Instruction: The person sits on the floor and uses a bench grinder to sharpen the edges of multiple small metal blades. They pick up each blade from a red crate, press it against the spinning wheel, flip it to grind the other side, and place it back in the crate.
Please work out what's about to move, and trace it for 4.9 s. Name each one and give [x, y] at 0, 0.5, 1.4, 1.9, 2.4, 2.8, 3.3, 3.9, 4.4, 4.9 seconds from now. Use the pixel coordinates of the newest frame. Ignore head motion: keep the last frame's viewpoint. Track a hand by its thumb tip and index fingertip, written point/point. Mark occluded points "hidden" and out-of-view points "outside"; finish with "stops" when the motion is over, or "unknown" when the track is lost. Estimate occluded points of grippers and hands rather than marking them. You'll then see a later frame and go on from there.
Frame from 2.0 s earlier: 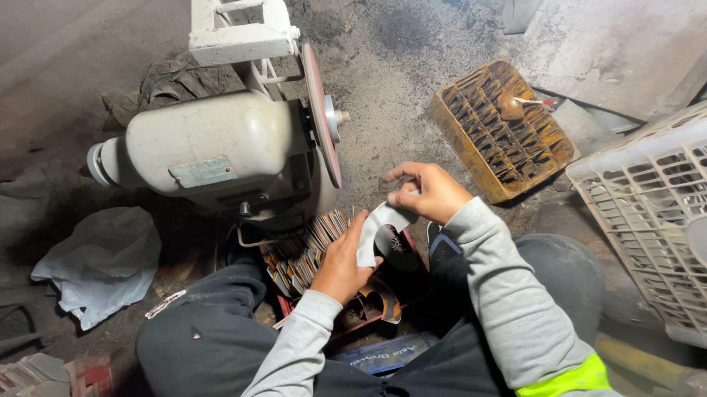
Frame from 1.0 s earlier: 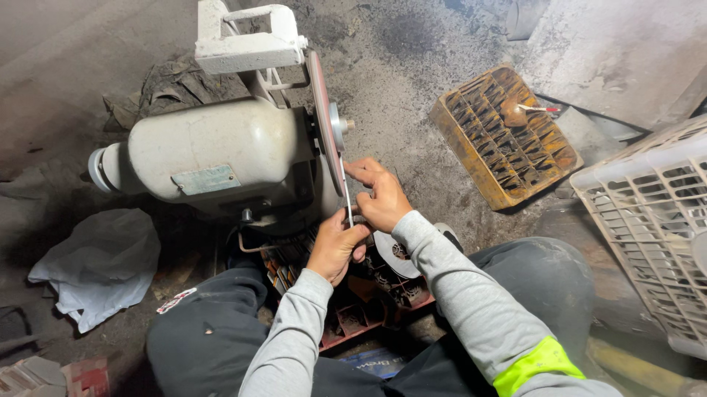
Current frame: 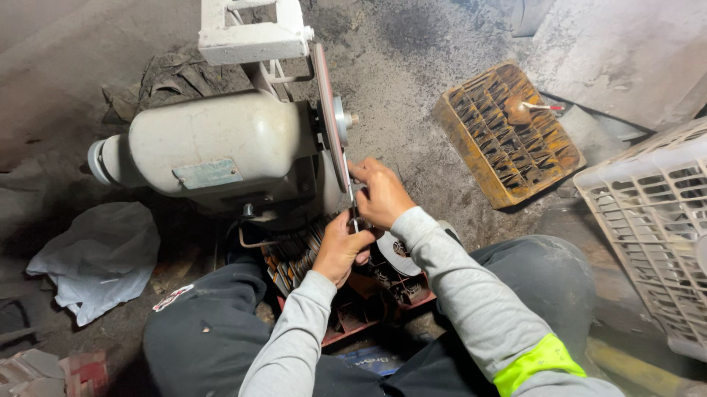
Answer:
curved silver metal blade: [350, 193] [362, 230] [351, 208] [372, 212] [355, 184] [348, 185] [367, 257] [356, 278] [355, 281] hidden
small stack of rusty curved blades: [370, 288] [370, 288] [370, 288] [370, 288] [370, 288] [370, 288] [370, 288] [355, 290] [352, 286] [307, 282]
left hand: [374, 234]/[372, 218] [374, 270]/[356, 248] [377, 257]/[372, 238] [355, 249]/[331, 222] [367, 227]/[367, 206] [359, 212]/[367, 197] [349, 282]/[343, 251] [339, 277]/[326, 259] [344, 279]/[331, 259] [296, 259]/[298, 247]
right hand: [363, 190]/[347, 163] [385, 238]/[368, 228] [369, 208]/[350, 188] [395, 222]/[396, 214] [366, 194]/[356, 163] [367, 187]/[346, 151] [409, 235]/[391, 205] [374, 293]/[378, 272] [367, 292]/[375, 276] [320, 299]/[325, 278]

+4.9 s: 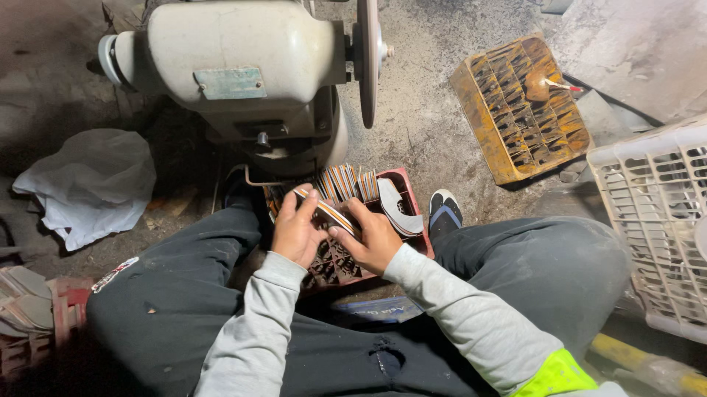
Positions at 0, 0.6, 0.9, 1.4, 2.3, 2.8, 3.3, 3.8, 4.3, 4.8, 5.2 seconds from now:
curved silver metal blade: [394, 211] [394, 211] [394, 211] [394, 211] [390, 199] [388, 196] [384, 143] [369, 132] [379, 161] [371, 150] [378, 164]
small stack of rusty curved blades: [325, 211] [296, 203] [271, 257] hidden hidden hidden hidden hidden [290, 255] stops
left hand: [310, 193]/[311, 184] [293, 191]/[286, 178] [229, 193]/[197, 172] [235, 189]/[212, 165] [292, 198]/[284, 190] [346, 221]/[335, 212] [390, 201]/[384, 177] [387, 172]/[391, 155] [374, 208]/[366, 179] [388, 208]/[390, 184] [377, 210]/[371, 183]
right hand: [335, 231]/[340, 212] [321, 232]/[315, 209] [307, 252]/[290, 242] [287, 277]/[273, 266] [369, 210]/[377, 207] [392, 217]/[397, 202] [391, 158]/[390, 122] [392, 135]/[377, 99] [412, 162]/[391, 133] [397, 159]/[382, 123] [409, 170]/[388, 145]

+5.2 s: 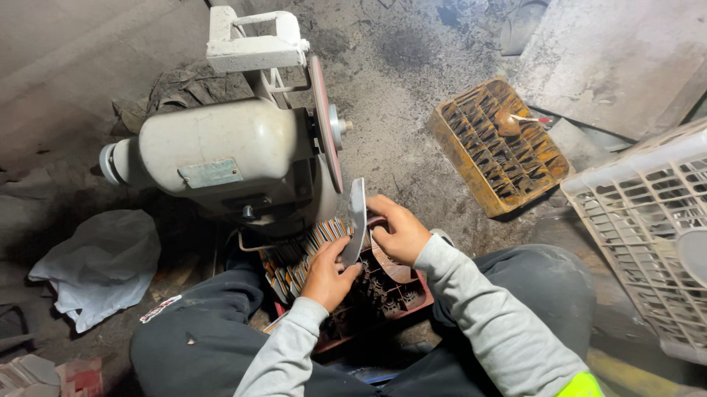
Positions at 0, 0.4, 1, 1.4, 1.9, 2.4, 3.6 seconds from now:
curved silver metal blade: [357, 221] [343, 180] [367, 209] [345, 173] [368, 218] [346, 177] [346, 174]
left hand: [358, 267]/[350, 241] [353, 221]/[344, 200] [362, 259]/[349, 233] [351, 213]/[353, 195] [365, 272]/[354, 245] [354, 216]/[356, 203] [350, 208]/[350, 197]
right hand: [378, 229]/[357, 208] [358, 183]/[342, 152] [382, 221]/[362, 202] [357, 185]/[341, 153] [383, 235]/[362, 215] [358, 188]/[343, 157] [357, 187]/[342, 154]

